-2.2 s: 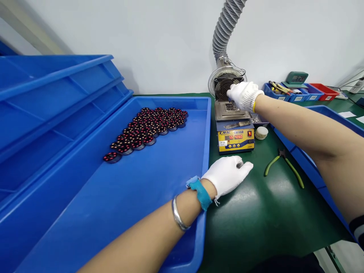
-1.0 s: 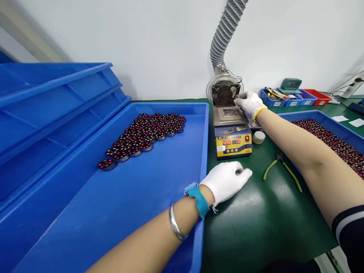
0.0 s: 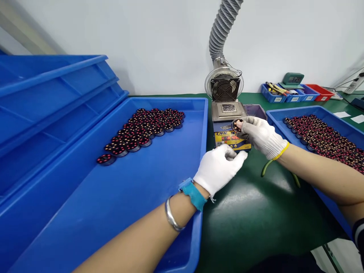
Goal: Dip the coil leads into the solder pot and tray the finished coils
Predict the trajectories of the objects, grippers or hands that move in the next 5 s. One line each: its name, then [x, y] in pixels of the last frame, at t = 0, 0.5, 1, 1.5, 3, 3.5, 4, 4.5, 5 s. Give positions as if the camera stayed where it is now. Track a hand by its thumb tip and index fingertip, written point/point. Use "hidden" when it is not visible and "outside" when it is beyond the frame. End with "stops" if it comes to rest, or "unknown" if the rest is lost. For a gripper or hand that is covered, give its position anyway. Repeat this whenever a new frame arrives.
black coil with red and copper windings: [238, 125] [236, 116] [235, 99] [234, 98] outside hidden hidden hidden hidden
black coil with red and copper windings: [106, 159] [106, 159] [106, 159] [106, 159] hidden hidden [209, 139] [239, 164] [239, 168]
left hand: [244, 154]/[235, 162] [240, 159]/[236, 168] [246, 162]/[238, 172] [247, 164]/[238, 172] unknown
right hand: [235, 122]/[239, 127] [233, 113]/[234, 114] [233, 98]/[236, 98] [233, 97]/[236, 96] outside [350, 209]/[342, 191] [300, 178]/[290, 156] [248, 167]/[246, 161] [250, 169]/[242, 162]

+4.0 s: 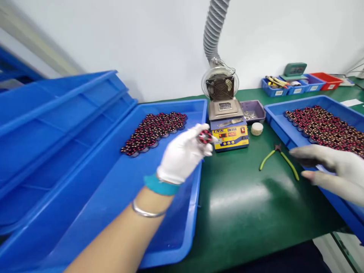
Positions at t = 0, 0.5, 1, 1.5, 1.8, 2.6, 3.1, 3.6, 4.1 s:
black coil with red and copper windings: [205, 137] [236, 159] [236, 164] [239, 167] [240, 166] [245, 146] [240, 149] [241, 144] [235, 149]
left hand: [195, 128]/[206, 126] [243, 162]/[243, 145] [240, 168]/[235, 147] [239, 171]/[234, 150] [242, 170]/[233, 145] [249, 177]/[242, 176] [235, 154]/[233, 165] [240, 156]/[235, 163] [245, 157]/[245, 164]
right hand: [292, 171]/[283, 149] [239, 162]/[238, 156] [242, 164]/[234, 157] [245, 167]/[234, 151] [246, 168]/[234, 157] [244, 147]/[243, 143] [240, 149]/[239, 145] [242, 141]/[241, 140] [239, 147]/[238, 144]

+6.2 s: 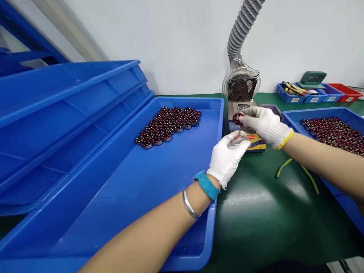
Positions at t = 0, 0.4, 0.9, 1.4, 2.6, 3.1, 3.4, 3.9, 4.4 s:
black coil with red and copper windings: [239, 119] [247, 135] [252, 104] [247, 103] [353, 162] outside hidden hidden hidden
black coil with red and copper windings: [147, 144] [147, 144] [147, 144] [147, 144] hidden hidden hidden [236, 161] [241, 160]
left hand: [251, 142]/[242, 134] [246, 141]/[241, 139] [250, 143]/[246, 142] [252, 144]/[250, 145] unknown
right hand: [239, 119]/[239, 114] [245, 129]/[246, 138] [250, 107]/[250, 103] [246, 104]/[248, 103] [350, 163]/[335, 153] outside unknown

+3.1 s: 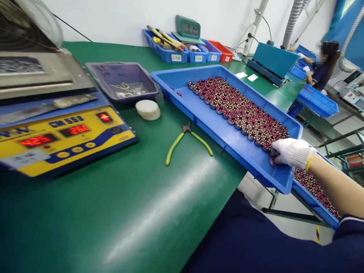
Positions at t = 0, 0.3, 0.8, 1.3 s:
black coil with red and copper windings: hidden hidden [53, 199] [74, 185]

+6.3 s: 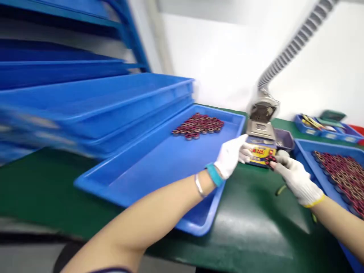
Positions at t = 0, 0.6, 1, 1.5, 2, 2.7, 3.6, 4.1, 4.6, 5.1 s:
black coil with red and copper windings: [271, 161] [267, 163] [268, 165] [267, 166] [267, 165] [267, 163] [273, 155] [267, 118] [264, 120] [258, 127]
left hand: [250, 139]/[255, 148] [260, 172]/[261, 156] [265, 171]/[262, 164] [261, 168]/[261, 166] [261, 171]/[262, 166] [270, 169]/[262, 173] [266, 186]/[250, 184] [264, 192]/[253, 190] [264, 192]/[254, 189] [265, 157]/[259, 150]
right hand: [273, 165]/[275, 164] [268, 163]/[265, 163] [268, 163]/[268, 168] [267, 165]/[265, 171] [267, 165]/[265, 166] [268, 164]/[265, 163] [276, 154]/[273, 153] [266, 117]/[269, 116] [263, 122]/[266, 117] [258, 125]/[261, 129]

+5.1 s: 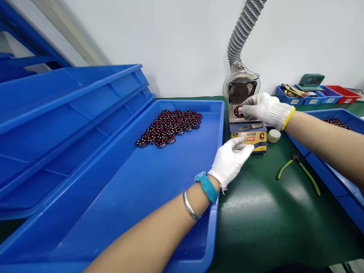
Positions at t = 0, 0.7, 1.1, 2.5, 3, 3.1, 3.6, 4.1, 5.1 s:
black coil with red and copper windings: [239, 111] [250, 108] [248, 102] outside hidden hidden hidden hidden hidden
black coil with red and copper windings: [161, 143] [161, 143] [161, 143] hidden hidden hidden [237, 163] [240, 165] [251, 163]
left hand: [255, 147]/[247, 139] [252, 144]/[249, 144] [255, 146]/[253, 148] unknown
right hand: [239, 110]/[243, 112] [250, 111]/[248, 106] [247, 104]/[248, 101] outside outside [333, 186]/[319, 166] [262, 169]/[255, 153] [260, 168]/[252, 155] [268, 165]/[261, 157]

